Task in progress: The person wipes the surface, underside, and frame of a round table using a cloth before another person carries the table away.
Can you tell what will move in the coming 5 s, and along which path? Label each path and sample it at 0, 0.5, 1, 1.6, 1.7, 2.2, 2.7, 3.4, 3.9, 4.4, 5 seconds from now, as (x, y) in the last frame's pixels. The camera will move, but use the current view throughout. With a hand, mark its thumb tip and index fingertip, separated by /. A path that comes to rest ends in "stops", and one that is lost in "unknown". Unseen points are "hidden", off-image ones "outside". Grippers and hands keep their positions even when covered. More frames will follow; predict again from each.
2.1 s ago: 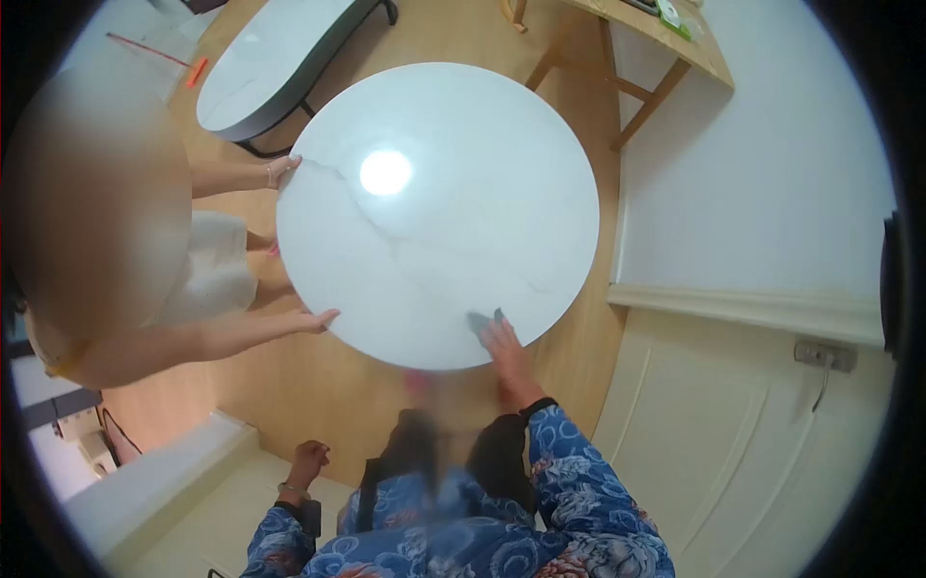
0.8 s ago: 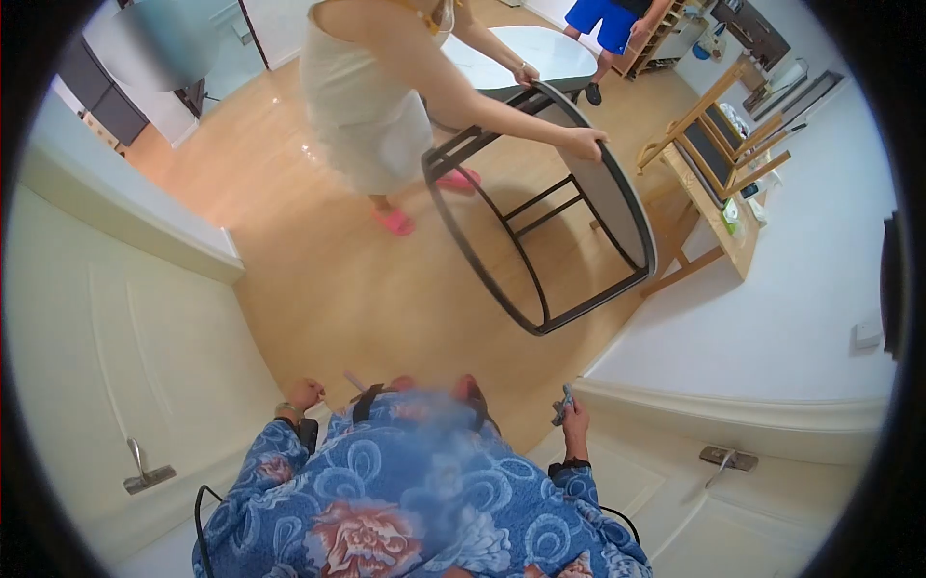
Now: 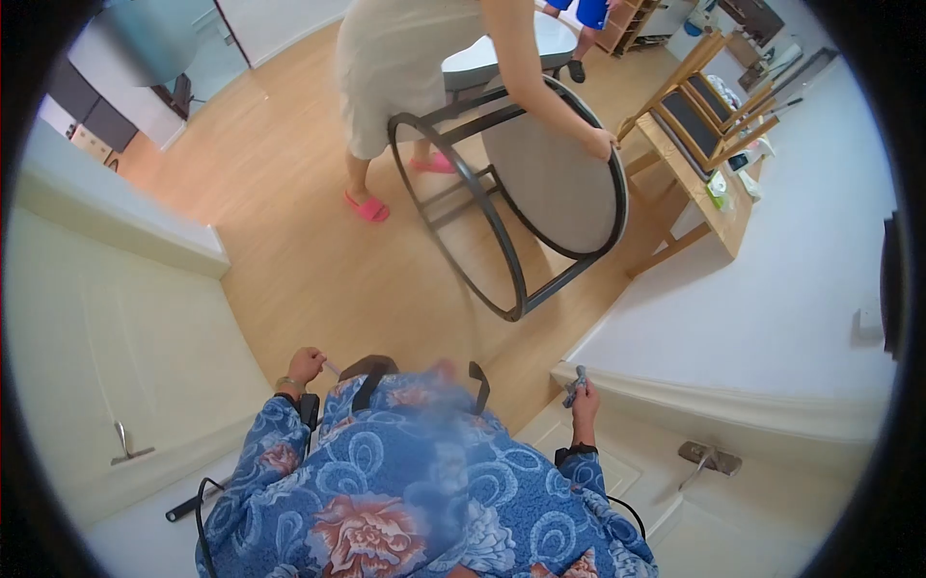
round white table with black metal frame: (532, 188) (528, 180) (531, 187) (523, 176) (522, 174) (519, 172) (537, 172) (565, 171) (546, 168) (546, 164) (529, 171)
blue-grey cleaning cloth: (576, 384) (526, 207) (546, 222) (515, 277) (514, 279) (601, 252) (645, 241) (678, 263) (671, 235) (631, 241) (577, 242)
left hand: (324, 357)/(322, 363) (432, 226)/(430, 210) (467, 273)/(477, 255) (483, 290)/(485, 290) (484, 291)/(488, 293) (482, 291)/(483, 285) (495, 287)/(498, 276) (590, 269)/(594, 247) (571, 268)/(570, 254) (544, 267)/(540, 253) (552, 268)/(545, 255)
right hand: (579, 387)/(582, 376) (536, 208)/(540, 191) (545, 233)/(550, 223) (554, 275)/(558, 273) (532, 282)/(542, 279) (615, 247)/(612, 245) (665, 226)/(659, 226) (692, 261)/(685, 253) (669, 227)/(666, 236) (637, 234)/(638, 242) (578, 254)/(575, 249)

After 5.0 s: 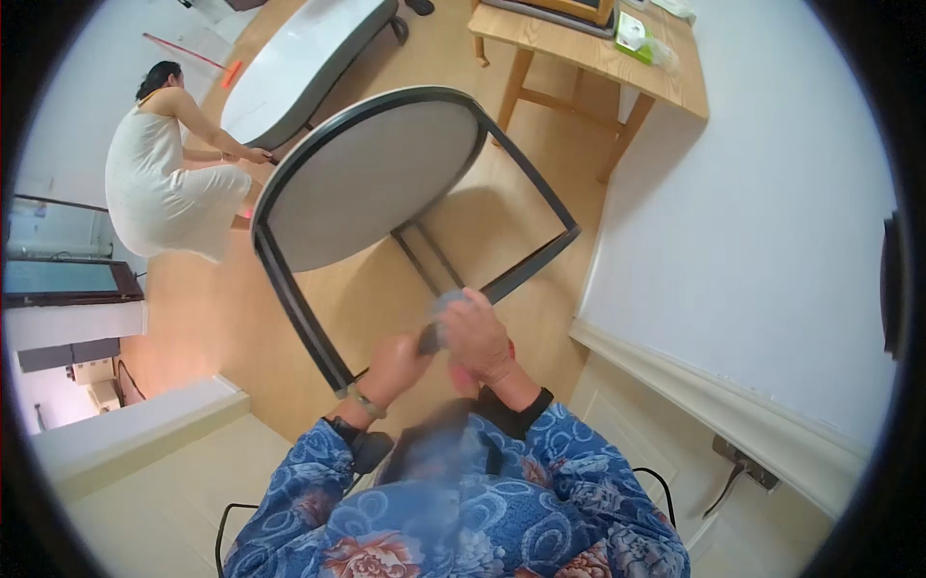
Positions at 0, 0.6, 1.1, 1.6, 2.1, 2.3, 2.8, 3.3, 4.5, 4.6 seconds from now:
round white table with black metal frame: (394, 217) (421, 182) (431, 174) (428, 165) (403, 149) (397, 139) (419, 121) (444, 105) (437, 105) (435, 108)
blue-grey cleaning cloth: (450, 306) (581, 224) (551, 210) (559, 143) (525, 183) (492, 146) (486, 109) (512, 87) (458, 79) (437, 93)
left hand: (438, 350)/(426, 338) (432, 333)/(417, 333) (421, 315)/(412, 316) (422, 307)/(417, 304) (407, 271)/(399, 265) (407, 245)/(399, 237) (446, 205)/(440, 199) (485, 175)/(478, 168) (514, 125)/(512, 128) (514, 128)/(512, 131)
right hand: (455, 323)/(453, 313) (552, 237)/(551, 227) (526, 232)/(518, 229) (566, 143)/(561, 139) (537, 191)/(520, 188) (501, 156)/(493, 153) (492, 114)/(487, 112) (518, 84)/(517, 80) (458, 72)/(453, 71) (441, 81)/(434, 85)

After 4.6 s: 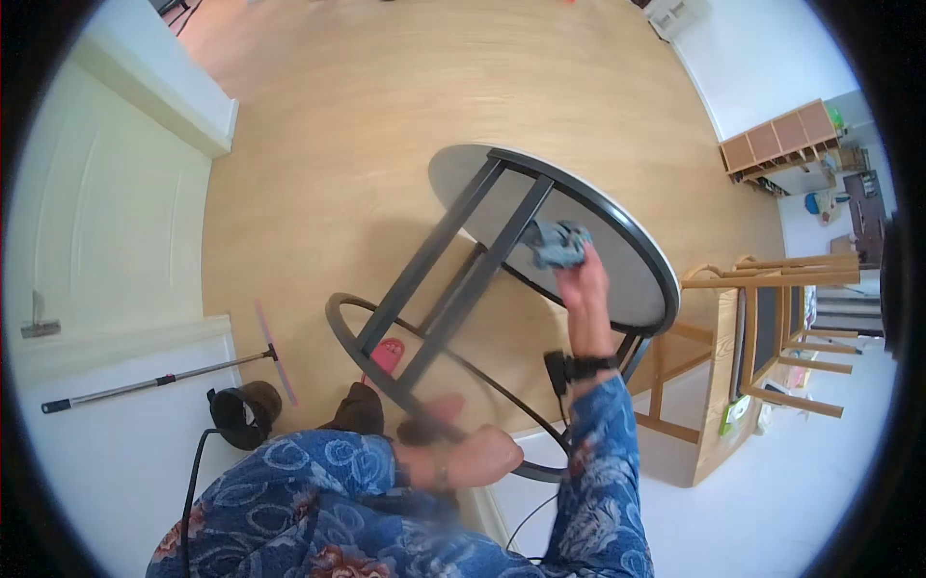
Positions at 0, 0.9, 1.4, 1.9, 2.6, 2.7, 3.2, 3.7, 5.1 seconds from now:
round white table with black metal frame: (514, 267) (470, 277) (449, 267) (408, 273) (473, 280) (493, 289) (567, 348) (577, 369) (559, 362)
blue-grey cleaning cloth: (557, 243) (537, 253) (428, 257) (459, 173) (583, 415) (527, 439) (593, 464) (523, 453) (506, 447)
left hand: (504, 465)/(499, 462) (439, 395)/(442, 373) (362, 310)/(369, 322) (350, 363)/(345, 319) (409, 421)/(422, 383) (432, 438)/(451, 405) (437, 454)/(462, 442) (462, 469)/(467, 455) (433, 422)/(431, 415)
right hand: (585, 240)/(572, 229) (535, 251)/(535, 239) (419, 270)/(425, 251) (440, 196)/(461, 193) (562, 421)/(564, 418) (515, 445)/(520, 440) (581, 479)/(587, 472) (505, 462)/(514, 457) (505, 456)/(506, 445)

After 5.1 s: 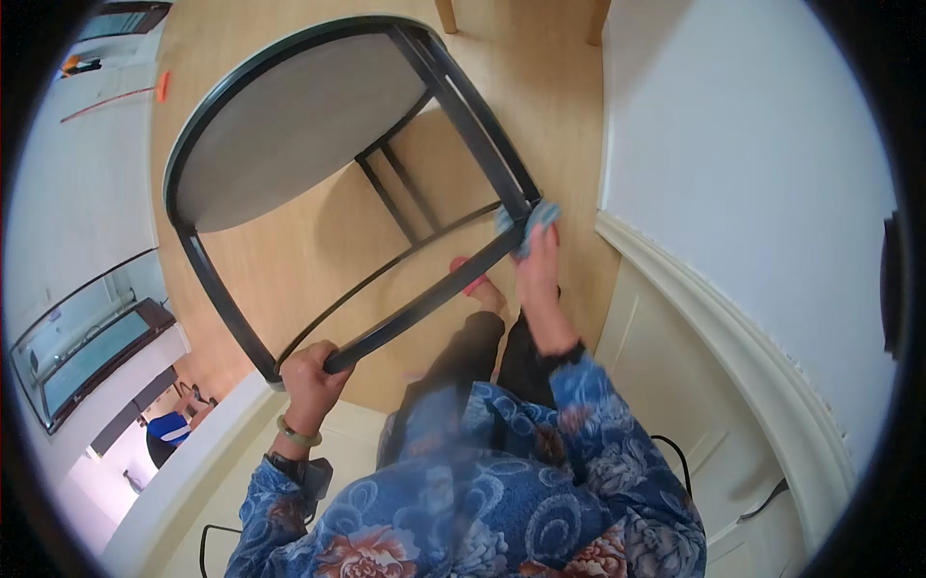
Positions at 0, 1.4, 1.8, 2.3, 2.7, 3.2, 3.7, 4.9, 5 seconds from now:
round white table with black metal frame: (333, 162) (334, 167) (306, 167) (287, 172) (260, 185) (251, 222) (255, 230) (315, 230) (317, 226)
blue-grey cleaning cloth: (528, 223) (530, 213) (452, 154) (447, 105) (426, 92) (456, 198) (440, 269) (448, 255) (448, 251)
left hand: (351, 359)/(335, 361) (314, 370)/(297, 376) (304, 371)/(287, 379) (304, 363)/(287, 374) (299, 374)/(284, 383) (298, 377)/(283, 385) (280, 387)/(263, 369) (276, 387)/(266, 395) (275, 379)/(267, 389)
right hand: (539, 229)/(529, 219) (538, 208)/(530, 212) (449, 158)/(453, 151) (430, 94)/(442, 99) (411, 68)/(422, 83) (443, 206)/(454, 186) (427, 283)/(442, 250) (456, 257)/(456, 253) (450, 250)/(452, 248)

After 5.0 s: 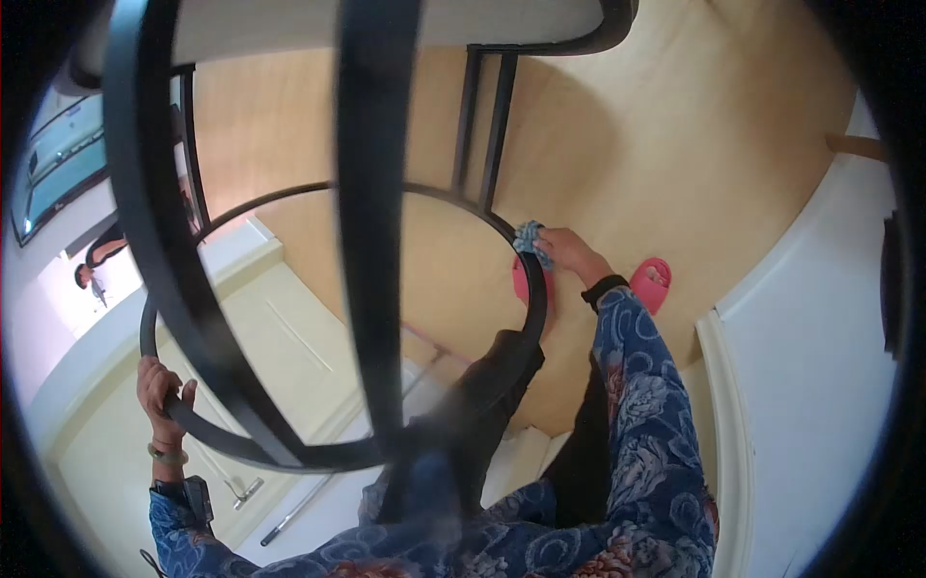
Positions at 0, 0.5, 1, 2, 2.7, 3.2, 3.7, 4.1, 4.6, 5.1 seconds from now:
round white table with black metal frame: (354, 116) (343, 76) (333, 87) (326, 71) (337, 79) (339, 67) (351, 75) (286, 87) (97, 147) (47, 228)
blue-grey cleaning cloth: (531, 241) (500, 221) (501, 68) (456, 83) (483, 49) (448, 42) (499, 42) (547, 19) outside hidden
left hand: (188, 374)/(173, 389) (163, 373)/(145, 358) (159, 380)/(143, 366) (147, 377)/(140, 368) (135, 383)/(136, 374) (124, 362)/(129, 352) (121, 366)/(130, 355) (141, 357)/(124, 369) (128, 377)/(110, 379) (123, 387)/(107, 377)
right hand: (535, 242)/(538, 238) (505, 245)/(517, 247) (495, 102)/(496, 96) (449, 104)/(450, 85) (480, 69)/(481, 58) (452, 68)/(448, 56) (504, 63)/(509, 57) (542, 42)/(550, 36) unknown

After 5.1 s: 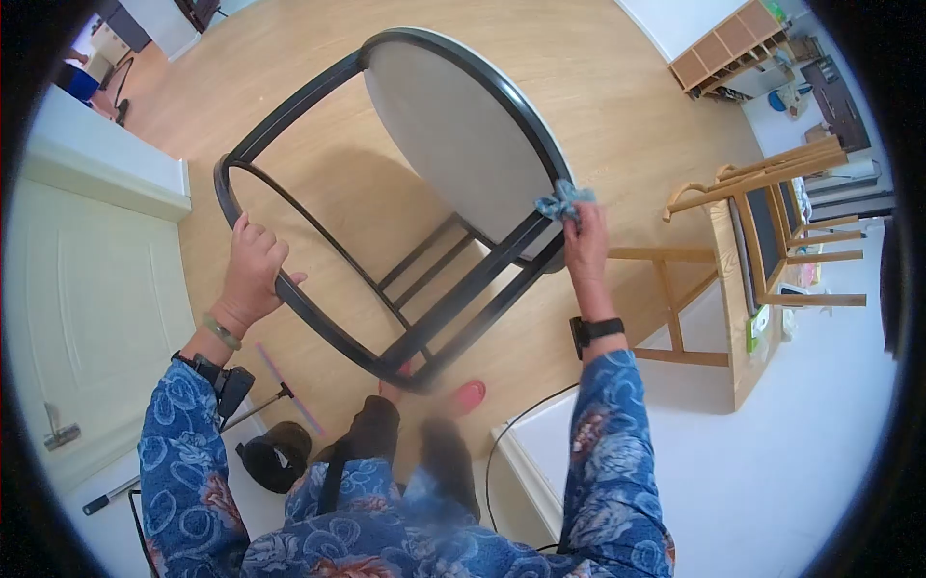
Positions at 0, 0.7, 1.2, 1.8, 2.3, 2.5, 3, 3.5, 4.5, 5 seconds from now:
round white table with black metal frame: (427, 188) (359, 166) (355, 163) (365, 144) (343, 118) (349, 114) (365, 118) (346, 115) (386, 149) (380, 162)
blue-grey cleaning cloth: (564, 202) (486, 102) (548, 209) (527, 203) (458, 87) (401, 64) (433, 80) (405, 97) (293, 162) (283, 154)
left hand: (300, 279)/(280, 256) (292, 285)/(277, 269) (287, 284)/(281, 271) (234, 212)/(246, 199) (232, 221)/(242, 210) (235, 219)/(240, 206) (235, 242)/(243, 228) (276, 127)/(285, 105) (280, 165)/(292, 153) (281, 161)/(290, 150)
right hand: (574, 219)/(577, 204) (506, 126)/(493, 120) (558, 213)/(553, 199) (549, 207)/(539, 198) (468, 87)/(467, 80) (407, 62)/(408, 59) (433, 81)/(439, 78) (404, 94)/(406, 88) (305, 152)/(305, 155) (291, 155)/(287, 153)

